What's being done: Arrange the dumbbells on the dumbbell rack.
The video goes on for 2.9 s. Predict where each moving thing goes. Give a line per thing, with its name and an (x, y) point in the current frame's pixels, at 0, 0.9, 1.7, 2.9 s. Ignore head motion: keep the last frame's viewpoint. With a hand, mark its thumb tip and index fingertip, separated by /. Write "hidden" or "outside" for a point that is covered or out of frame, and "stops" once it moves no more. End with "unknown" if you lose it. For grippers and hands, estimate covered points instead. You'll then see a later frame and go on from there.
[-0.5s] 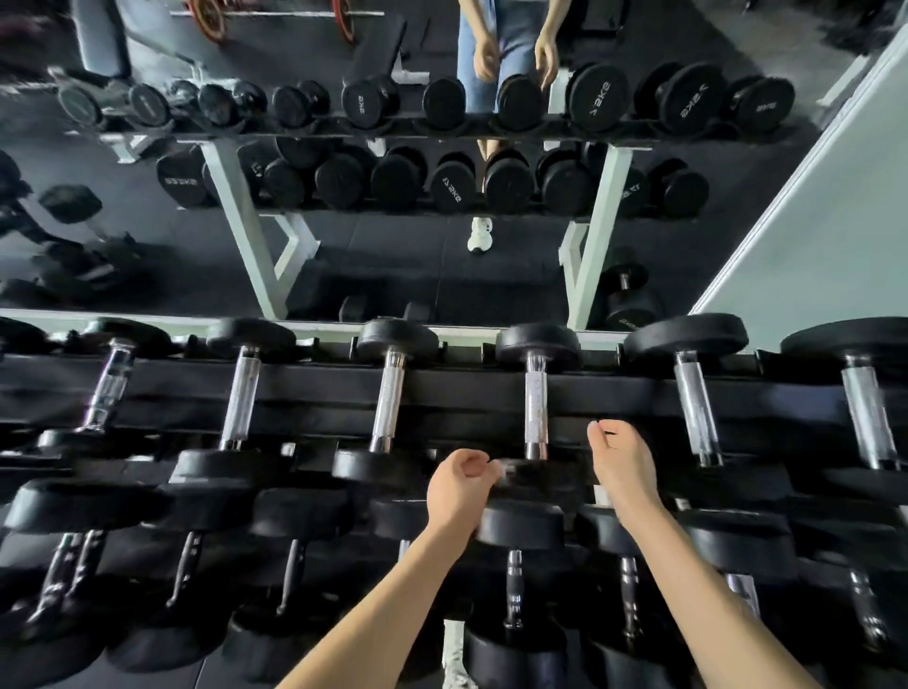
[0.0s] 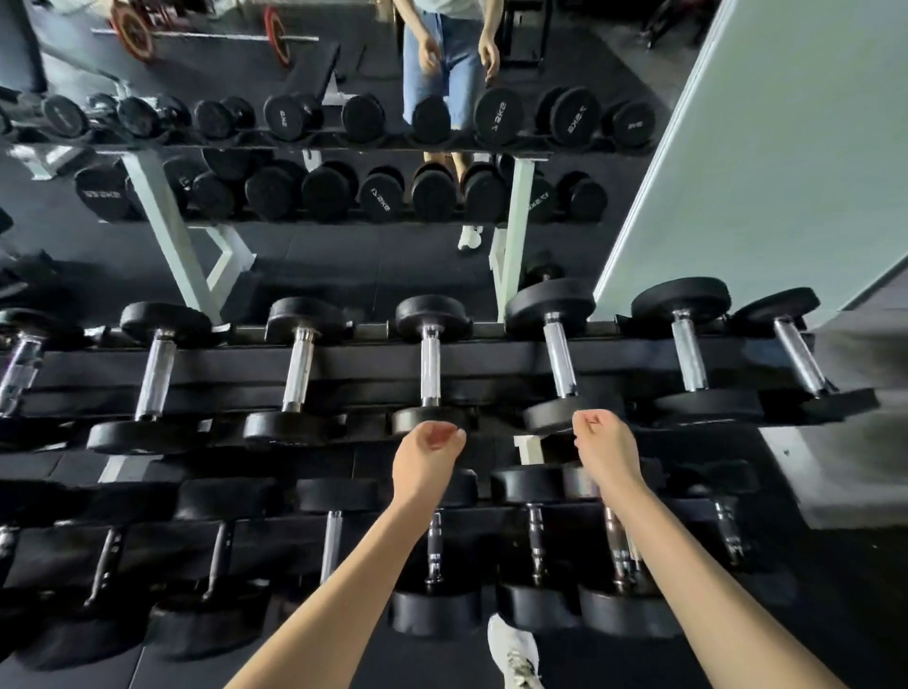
left hand: (460, 429)/(457, 427) (678, 340)/(662, 347) (682, 334)/(682, 340) (793, 338)/(793, 344)
right hand: (577, 413)/(569, 426) (682, 366)/(688, 382) (684, 374)/(682, 376) (788, 368)/(804, 380)

